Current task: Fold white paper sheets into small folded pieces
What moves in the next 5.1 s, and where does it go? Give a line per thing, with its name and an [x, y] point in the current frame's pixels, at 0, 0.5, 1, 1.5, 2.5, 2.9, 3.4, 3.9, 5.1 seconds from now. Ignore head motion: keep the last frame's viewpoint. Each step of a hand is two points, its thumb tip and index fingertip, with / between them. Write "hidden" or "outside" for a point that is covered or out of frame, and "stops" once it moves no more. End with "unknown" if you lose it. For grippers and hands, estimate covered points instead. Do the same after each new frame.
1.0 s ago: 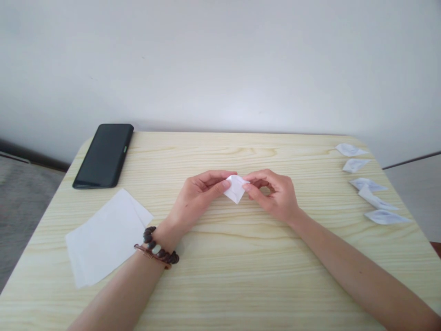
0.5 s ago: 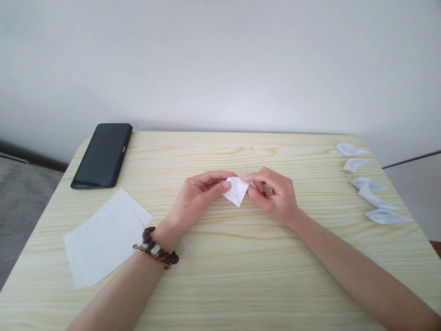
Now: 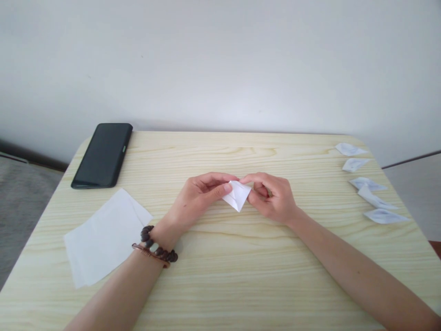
right hand: [247, 192]/[241, 185] [248, 192]/[239, 186] [244, 190]/[241, 190] [242, 192]/[237, 190] [249, 191]/[245, 188] [253, 191]/[245, 193] [249, 187]/[248, 186] [246, 189]/[244, 188] [252, 190]/[250, 192]

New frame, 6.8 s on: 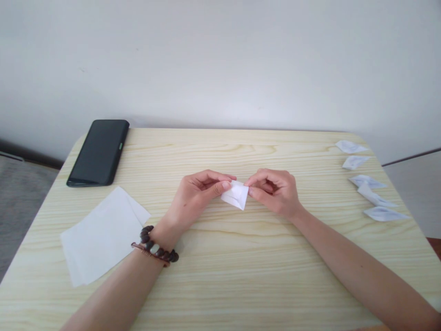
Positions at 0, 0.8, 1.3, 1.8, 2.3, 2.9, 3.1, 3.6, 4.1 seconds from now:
white paper origami piece: [236, 195] [236, 195] [237, 197] [235, 191] [233, 189] [231, 192] [232, 191] [232, 186] [232, 186]
right hand: [249, 190]/[247, 190] [246, 190]/[240, 189] [247, 191]/[239, 191] [240, 192]/[243, 187] [244, 194]/[240, 186] [244, 191]/[239, 189] [245, 190]/[240, 188] [243, 185]/[240, 181] [245, 184]/[240, 181]

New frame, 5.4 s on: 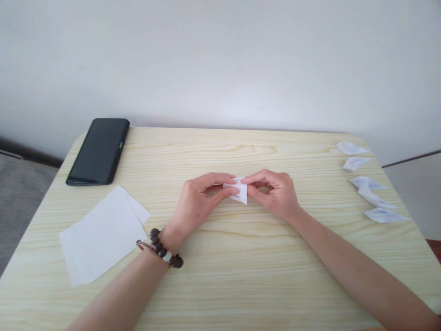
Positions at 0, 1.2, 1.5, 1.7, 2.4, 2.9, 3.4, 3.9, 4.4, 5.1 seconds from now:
left hand: [238, 191]/[237, 185] [237, 189]/[235, 188] [237, 189]/[235, 189] [236, 189]/[234, 189] [235, 188]/[233, 188] [238, 191]/[237, 189] [236, 188]/[236, 189] [235, 189]/[236, 188] [235, 188]/[230, 175] [234, 184]/[231, 180]

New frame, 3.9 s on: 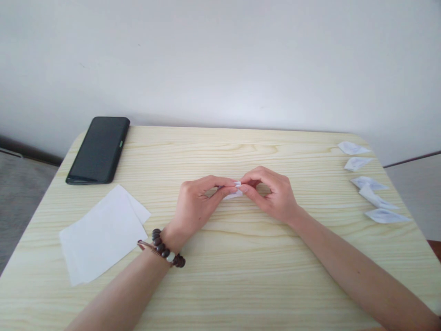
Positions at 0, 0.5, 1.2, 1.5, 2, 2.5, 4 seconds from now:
left hand: [236, 188]/[237, 187] [236, 188]/[231, 174] [235, 184]/[232, 180] [235, 185]/[231, 185] [236, 187]/[237, 180] [237, 190]/[243, 191] [237, 193]/[230, 211]

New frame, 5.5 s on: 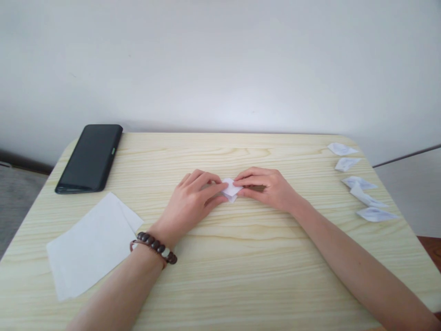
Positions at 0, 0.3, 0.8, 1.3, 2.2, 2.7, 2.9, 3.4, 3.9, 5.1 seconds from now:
white paper origami piece: [231, 189] [229, 189] [228, 191] [228, 189] [228, 193] [226, 193] [226, 193] [224, 193] stops
left hand: [226, 197]/[229, 187] [220, 191]/[227, 187] [222, 190]/[223, 190] [220, 187]/[218, 191] [223, 187]/[219, 192] [220, 187]/[216, 188] [219, 186]/[214, 178] [220, 187]/[223, 186] [214, 194]/[223, 186] [213, 191]/[221, 192]
right hand: [239, 194]/[232, 189] [238, 193]/[231, 191] [234, 186]/[238, 187] [233, 188]/[238, 189] [235, 187]/[238, 190] [232, 187]/[238, 185] [232, 188]/[238, 186] [240, 193]/[228, 195] [243, 191]/[226, 189] [233, 196]/[225, 193]

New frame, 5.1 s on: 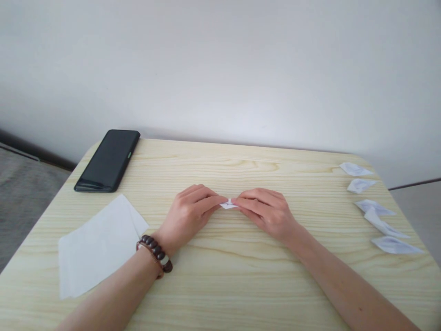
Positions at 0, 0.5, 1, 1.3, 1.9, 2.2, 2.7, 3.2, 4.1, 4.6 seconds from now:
left hand: [220, 203]/[228, 203] [225, 203]/[227, 201] [226, 203]/[228, 200] [226, 200]/[227, 199] [230, 202]/[232, 202] [229, 205]/[229, 204] [226, 199]/[227, 200] [222, 202]/[228, 203] [226, 200]/[224, 198] [230, 206]/[230, 204]
right hand: [240, 209]/[232, 206] [244, 203]/[237, 201] [245, 203]/[239, 200] [245, 202]/[239, 201] [243, 203]/[240, 205] [240, 207]/[241, 209] [240, 201]/[239, 202] [243, 204]/[230, 204] [248, 199]/[236, 197] [240, 208]/[240, 210]

